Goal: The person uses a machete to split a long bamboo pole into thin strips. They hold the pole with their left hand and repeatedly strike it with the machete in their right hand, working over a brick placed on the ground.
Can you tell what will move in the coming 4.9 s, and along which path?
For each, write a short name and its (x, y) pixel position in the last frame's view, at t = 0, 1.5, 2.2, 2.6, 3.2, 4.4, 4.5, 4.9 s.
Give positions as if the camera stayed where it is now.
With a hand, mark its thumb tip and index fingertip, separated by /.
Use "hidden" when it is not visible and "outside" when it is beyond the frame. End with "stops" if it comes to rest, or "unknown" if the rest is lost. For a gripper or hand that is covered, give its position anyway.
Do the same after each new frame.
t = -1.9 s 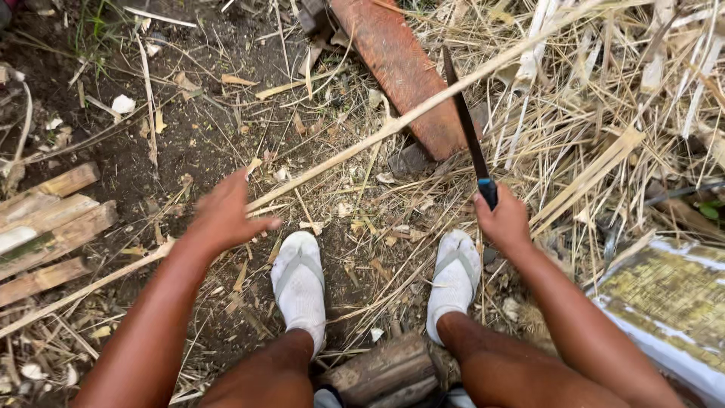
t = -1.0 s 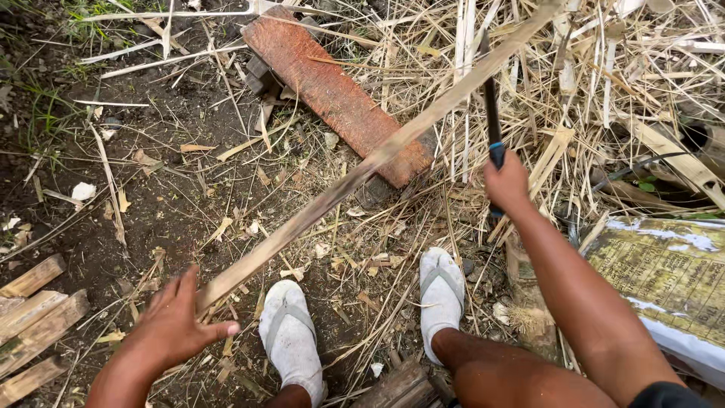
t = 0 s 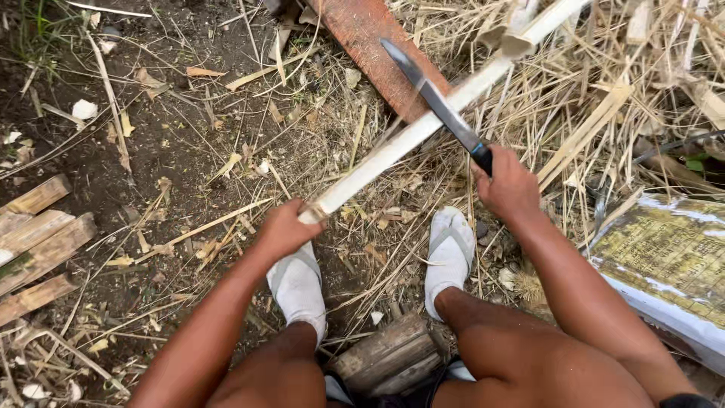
machete with black and blue handle: (439, 108) (436, 131) (416, 122) (445, 98) (440, 97) (443, 116) (347, 204) (351, 198)
long split bamboo strip: (436, 119) (395, 149) (388, 161) (403, 152) (400, 153) (398, 142) (404, 139) (407, 140)
left hand: (322, 228)/(309, 214) (313, 246)/(295, 237) (307, 267)/(286, 262) (300, 266)/(280, 258) (291, 277)/(265, 268) (279, 268)/(257, 258) (284, 259)/(262, 253) (278, 269)/(258, 261)
right hand: (480, 171)/(496, 149) (445, 173)/(465, 180) (440, 188)/(459, 190) (474, 150)/(488, 163) (445, 191)/(461, 199) (479, 166)/(484, 167) (435, 205)/(442, 205) (440, 205)/(441, 198)

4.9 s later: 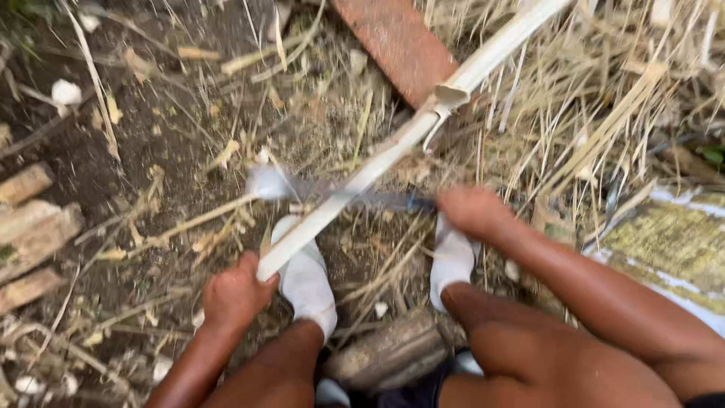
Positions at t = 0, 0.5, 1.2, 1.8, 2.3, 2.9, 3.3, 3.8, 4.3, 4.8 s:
machete with black and blue handle: (353, 195) (433, 100) (398, 125) (499, 48) (359, 160) (458, 71) (612, 7) (444, 95) (427, 124) (561, 60)
long split bamboo strip: (413, 134) (387, 158) (361, 165) (339, 174) (356, 161) (391, 154) (425, 138) (364, 175) (382, 163) (344, 168)
left hand: (277, 271)/(255, 263) (242, 313)/(221, 303) (264, 274)/(244, 268) (264, 261)/(248, 252) (279, 241)/(260, 240) (273, 295)/(262, 279) (231, 309)/(215, 296) (255, 307)/(239, 300) (238, 319)/(221, 305) (258, 280)/(234, 258)
right hand: (448, 202)/(448, 196) (492, 154)/(503, 146) (471, 158)/(474, 149) (527, 115)/(532, 125) (453, 170)/(454, 159) (499, 141)/(518, 131) (603, 96)/(623, 93) (499, 169)/(510, 164) (491, 173)/(496, 172) (559, 133)/(583, 128)

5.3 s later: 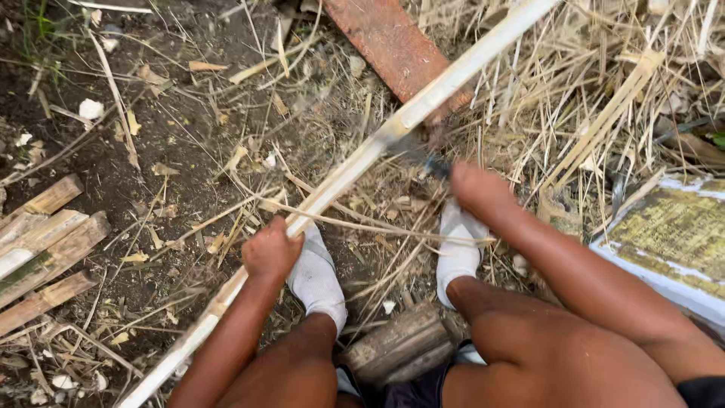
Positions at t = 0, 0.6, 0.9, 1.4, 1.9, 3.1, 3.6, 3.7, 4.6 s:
machete with black and blue handle: (408, 147) (422, 106) (497, 60) (483, 63) (434, 129) (430, 146) (446, 93) (449, 90) (455, 52)
long split bamboo strip: (340, 181) (340, 188) (333, 200) (336, 196) (334, 191) (408, 131) (417, 129) (418, 134) (405, 105)
left hand: (304, 236)/(282, 235) (290, 254)/(271, 240) (284, 259)/(264, 253) (251, 287)/(237, 279) (286, 250)/(265, 247) (260, 278)/(251, 267) (233, 294)/(228, 282) (238, 286)/(231, 274) (277, 240)/(263, 229)
right hand: (455, 181)/(461, 175) (466, 168)/(477, 161) (521, 129)/(530, 130) (517, 131)/(536, 118) (483, 162)/(491, 167) (467, 165)/(469, 161) (496, 141)/(504, 136) (482, 156)/(491, 159) (486, 121)/(503, 116)

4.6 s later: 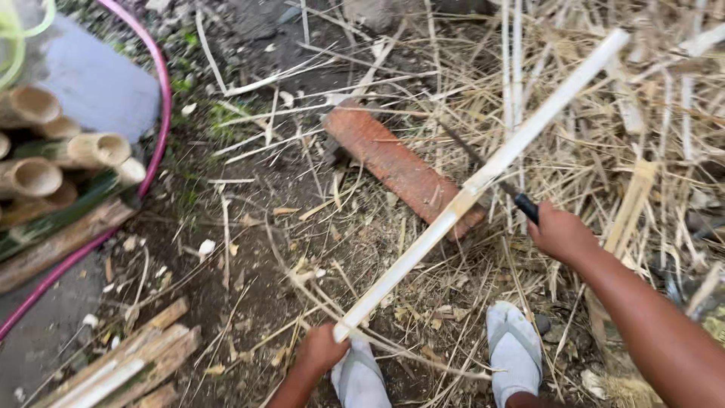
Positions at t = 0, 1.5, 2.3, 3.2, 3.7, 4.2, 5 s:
machete with black and blue handle: (489, 172) (477, 201) (490, 190) (513, 230) (474, 213) (559, 124) (443, 237)
long split bamboo strip: (453, 215) (390, 272) (416, 244) (453, 188) (377, 265) (361, 282) (394, 285)
left hand: (348, 341)/(335, 331) (329, 352)/(316, 347) (372, 311)/(350, 282) (377, 316)/(371, 284) (320, 376)/(299, 353) (304, 364)/(294, 356) (333, 389)/(324, 370)
right hand: (530, 223)/(546, 217) (525, 218)/(529, 227) (522, 243)/(534, 242) (506, 265)/(518, 251) (494, 283)/(514, 294) (569, 131)/(544, 149) (504, 279)/(512, 258)

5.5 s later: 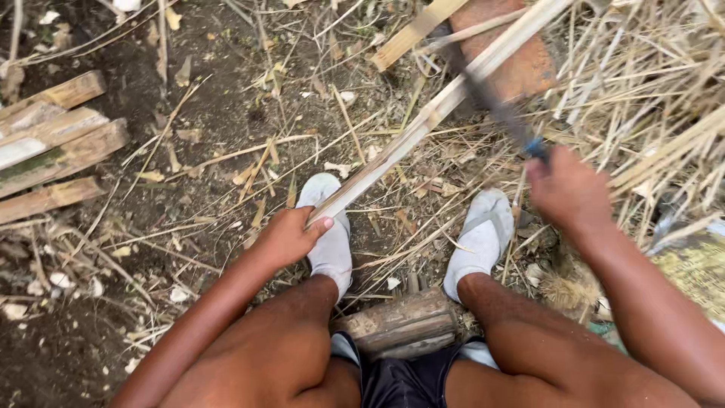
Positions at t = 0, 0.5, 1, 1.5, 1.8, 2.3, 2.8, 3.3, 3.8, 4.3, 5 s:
machete with black and blue handle: (489, 96) (386, 190) (538, 84) (392, 184) (440, 140) (515, 81) (515, 92) (515, 103) (416, 163) (701, 43) (386, 209)
long split bamboo strip: (431, 116) (442, 110) (413, 120) (454, 101) (442, 115) (435, 121) (403, 126) (447, 126) (444, 128) (430, 135) (431, 134)
left hand: (330, 223)/(315, 224) (330, 224)/(318, 207) (283, 241)/(275, 237) (336, 186)/(322, 185) (337, 191)/(323, 188) (325, 207)/(312, 208) (266, 214)/(255, 207) (344, 221)/(335, 211) (353, 225)/(349, 219) (300, 254)/(299, 250) (361, 231)/(356, 233)
right hand: (530, 160)/(553, 169) (465, 197)/(492, 190) (575, 123)/(594, 125) (468, 204)/(496, 194) (479, 189)/(507, 187) (541, 140)/(564, 151) unknown

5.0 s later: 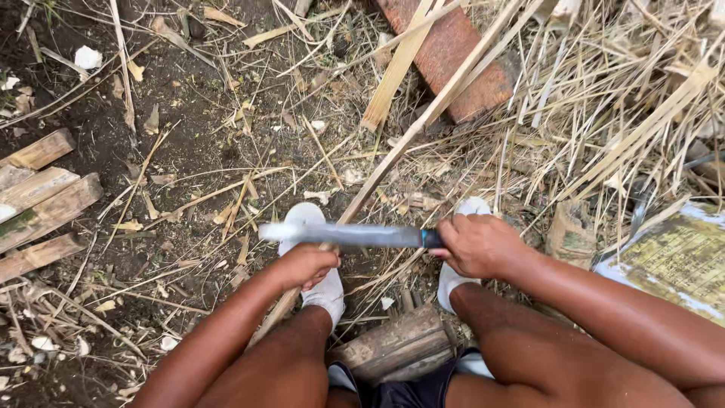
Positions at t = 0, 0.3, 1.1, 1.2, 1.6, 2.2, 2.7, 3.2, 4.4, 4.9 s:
machete with black and blue handle: (357, 236) (427, 154) (427, 150) (596, 53) (601, 64) (576, 71) (449, 140) (507, 120) (444, 138) (481, 122)
long split bamboo strip: (391, 159) (392, 159) (382, 154) (372, 159) (363, 164) (385, 152) (367, 172) (343, 189) (360, 183) (349, 199)
left hand: (335, 261)/(331, 263) (314, 266)/(308, 268) (256, 294)/(254, 293) (232, 310)/(228, 309) (196, 314)/(181, 297) (364, 189)/(344, 179) (323, 220)/(300, 213) (294, 247)/(276, 241) (296, 251)/(285, 251) (255, 283)/(242, 283)
right hand: (447, 233)/(465, 225) (467, 191)/(489, 191) (530, 150)/(538, 147) (585, 121)/(587, 124) (612, 120)/(643, 124) (572, 142)/(587, 145) (491, 175)/(509, 177) (527, 167)/(539, 170) (492, 173)/(508, 182) (534, 167)/(537, 172)

